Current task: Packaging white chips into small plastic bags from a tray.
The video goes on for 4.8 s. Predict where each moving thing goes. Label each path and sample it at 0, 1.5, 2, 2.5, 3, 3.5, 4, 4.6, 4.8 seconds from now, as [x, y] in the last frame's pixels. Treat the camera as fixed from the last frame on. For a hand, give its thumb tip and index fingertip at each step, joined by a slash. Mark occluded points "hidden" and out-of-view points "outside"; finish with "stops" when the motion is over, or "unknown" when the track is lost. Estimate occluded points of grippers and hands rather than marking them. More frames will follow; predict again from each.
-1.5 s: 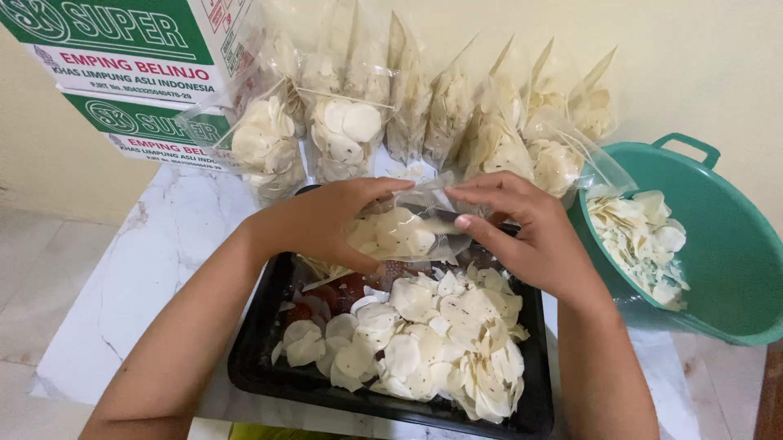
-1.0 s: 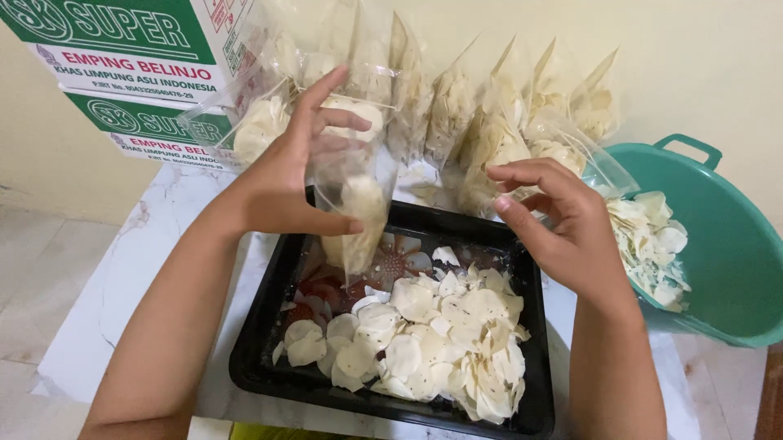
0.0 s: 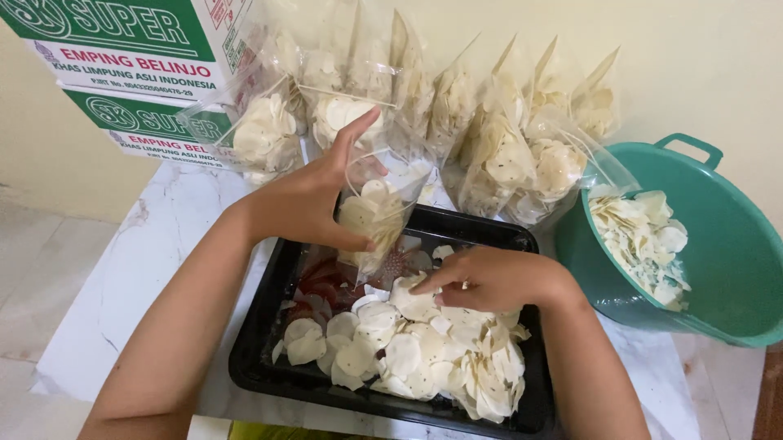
clear plastic zip bag of chips: [377, 210] [384, 208] [385, 208] [397, 210] [401, 220] stops
small stack of white chips: hidden [454, 279] [442, 266] [505, 196] [480, 188] [468, 188] [468, 183] [465, 181] [468, 177]
left hand: [364, 250]/[374, 111] [370, 254]/[389, 125] [373, 254]/[389, 129] [379, 266]/[396, 159] [384, 273]/[417, 166] stops
right hand: [447, 299]/[421, 297] [470, 293]/[441, 277] [460, 275]/[458, 269] [519, 218]/[520, 194] [500, 203]/[498, 156] [491, 211]/[490, 191] [492, 208]/[487, 197] [487, 210]/[478, 207] [484, 208]/[471, 205]

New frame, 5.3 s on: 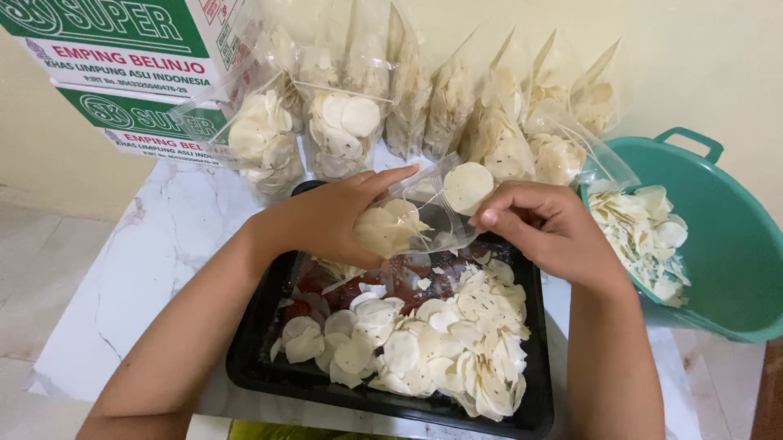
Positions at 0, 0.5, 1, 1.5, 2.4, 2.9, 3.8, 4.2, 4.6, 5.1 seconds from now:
clear plastic zip bag of chips: [401, 222] [417, 242] [374, 200] [393, 216] [402, 200] [399, 215] [376, 217] stops
left hand: [383, 270]/[416, 166] [387, 290]/[427, 193] [381, 236]/[362, 85] [372, 186]/[383, 170] [354, 189]/[348, 194] [356, 203]/[332, 212] [329, 198]/[304, 219] [328, 197]/[305, 216] [335, 195]/[306, 219] [333, 192]/[303, 219]
right hand: [483, 215]/[477, 227] [537, 195]/[490, 168] [534, 170]/[538, 136] [446, 215]/[442, 220] [453, 203]/[448, 206] [449, 222]/[446, 222] [467, 295]/[478, 309] [470, 282]/[474, 295] [470, 262]/[468, 259] [473, 261]/[483, 252]

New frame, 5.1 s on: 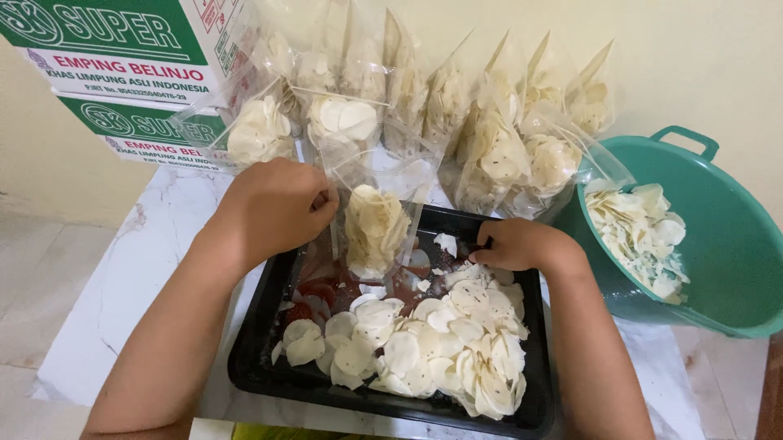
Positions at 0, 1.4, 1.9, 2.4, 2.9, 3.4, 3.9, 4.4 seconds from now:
clear plastic zip bag of chips: [376, 219] [375, 220] [376, 220] [375, 220] [376, 218] [360, 214] [373, 217] [382, 225]
handful of white chips: hidden [461, 297] [462, 301] [462, 300] [468, 280] [475, 248] [518, 210] [500, 172]
left hand: [331, 194]/[302, 222] [330, 202]/[305, 222] [330, 203]/[301, 222] [332, 201]/[301, 226] [330, 200]/[310, 218] [328, 172]/[325, 183] [338, 176]/[335, 179] [359, 185]/[360, 185]
right hand: [473, 261]/[483, 251] [460, 305]/[455, 280] [461, 314]/[453, 297] [466, 310]/[453, 302] [468, 283]/[459, 281] [490, 247]/[479, 242] [535, 219]/[529, 201] [516, 182]/[522, 164]

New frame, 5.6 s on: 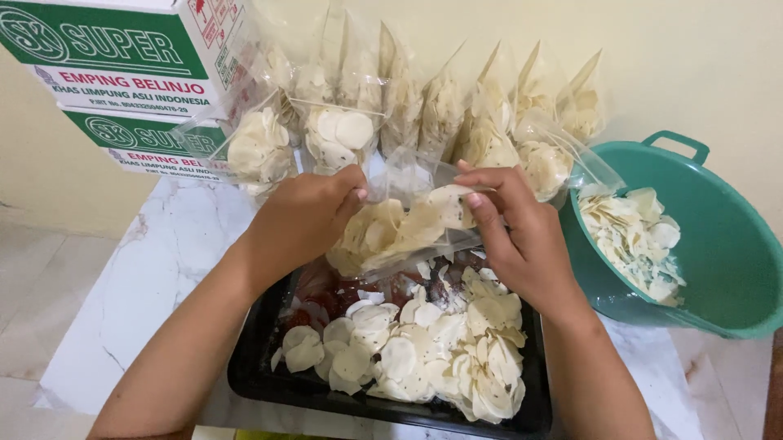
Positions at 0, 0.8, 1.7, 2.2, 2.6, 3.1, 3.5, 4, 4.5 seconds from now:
clear plastic zip bag of chips: [391, 226] [384, 227] [390, 219] [377, 220] stops
small stack of white chips: hidden hidden hidden hidden hidden [440, 328] [440, 326] [438, 319] [453, 249]
left hand: [358, 194]/[350, 193] [340, 218]/[327, 217] [341, 221]/[320, 225] [331, 222]/[312, 226] [333, 221]/[321, 218] [331, 220]/[326, 208] [330, 217]/[330, 205] [339, 211]/[331, 208] [337, 202]/[326, 216]
right hand: [473, 200]/[463, 184] [427, 229]/[428, 233] [437, 219]/[435, 220] [466, 249]/[457, 247] [436, 302]/[424, 289] [459, 340]/[433, 317] [449, 327]/[429, 314] [453, 316]/[430, 309] [467, 254]/[454, 249]

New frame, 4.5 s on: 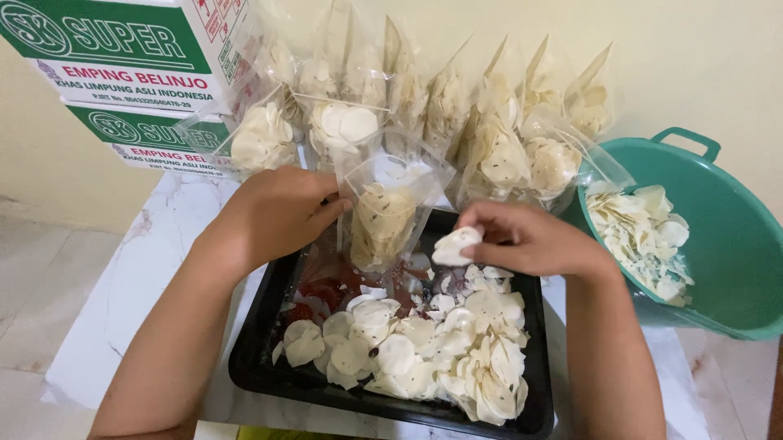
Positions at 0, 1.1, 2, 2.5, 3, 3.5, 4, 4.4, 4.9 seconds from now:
clear plastic zip bag of chips: [384, 215] [412, 231] [413, 234] [413, 234] [412, 231] [399, 237] [409, 211] [403, 217] [396, 225]
small stack of white chips: [456, 247] [491, 165] [468, 180] [467, 178] [430, 209] hidden hidden hidden hidden
left hand: [339, 199]/[327, 212] [392, 198]/[379, 202] [390, 207]/[385, 206] [388, 208]/[384, 206] [375, 209]/[369, 206] [355, 199]/[344, 207] [371, 204]/[352, 208] [363, 217]/[344, 220] [353, 212]/[325, 231]
right hand: [470, 252]/[458, 247] [511, 175]/[514, 158] [491, 180]/[493, 166] [486, 188]/[498, 169] [502, 182]/[503, 145] [441, 259]/[442, 226] [448, 209]/[457, 204] [452, 234]/[447, 232] [443, 244]/[442, 243]

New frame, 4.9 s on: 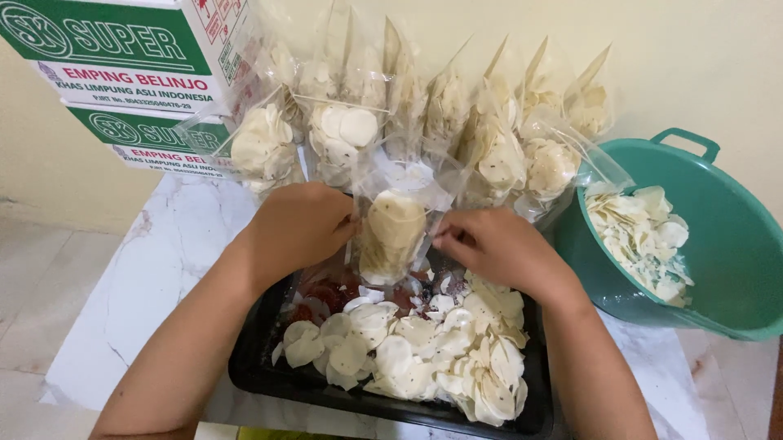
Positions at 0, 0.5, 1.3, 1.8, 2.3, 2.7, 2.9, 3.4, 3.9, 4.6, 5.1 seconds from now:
clear plastic zip bag of chips: [396, 225] [396, 224] [398, 223] [401, 223] [422, 231] [423, 231] [424, 232] [404, 228] [406, 220] [407, 210] [399, 227]
few round white chips: hidden hidden [446, 309] [453, 266] [479, 195] [463, 212] hidden hidden hidden hidden hidden
left hand: [354, 212]/[325, 231] [352, 213]/[320, 232] [355, 213]/[328, 231] [356, 208]/[341, 219] [385, 217]/[364, 225] [389, 219]/[366, 227] [387, 221]/[365, 228] [364, 213]/[353, 212] [369, 216]/[347, 223] [431, 262]/[396, 132] [423, 236]/[416, 191]
right hand: [443, 245]/[442, 243] [479, 268]/[509, 274] [462, 337]/[432, 307] [469, 270]/[445, 257] [497, 193]/[500, 180] [491, 205]/[476, 184] [485, 208]/[461, 211] [449, 218]/[447, 188] [459, 205]/[454, 204] [450, 216]/[442, 212] [443, 236]/[431, 203]

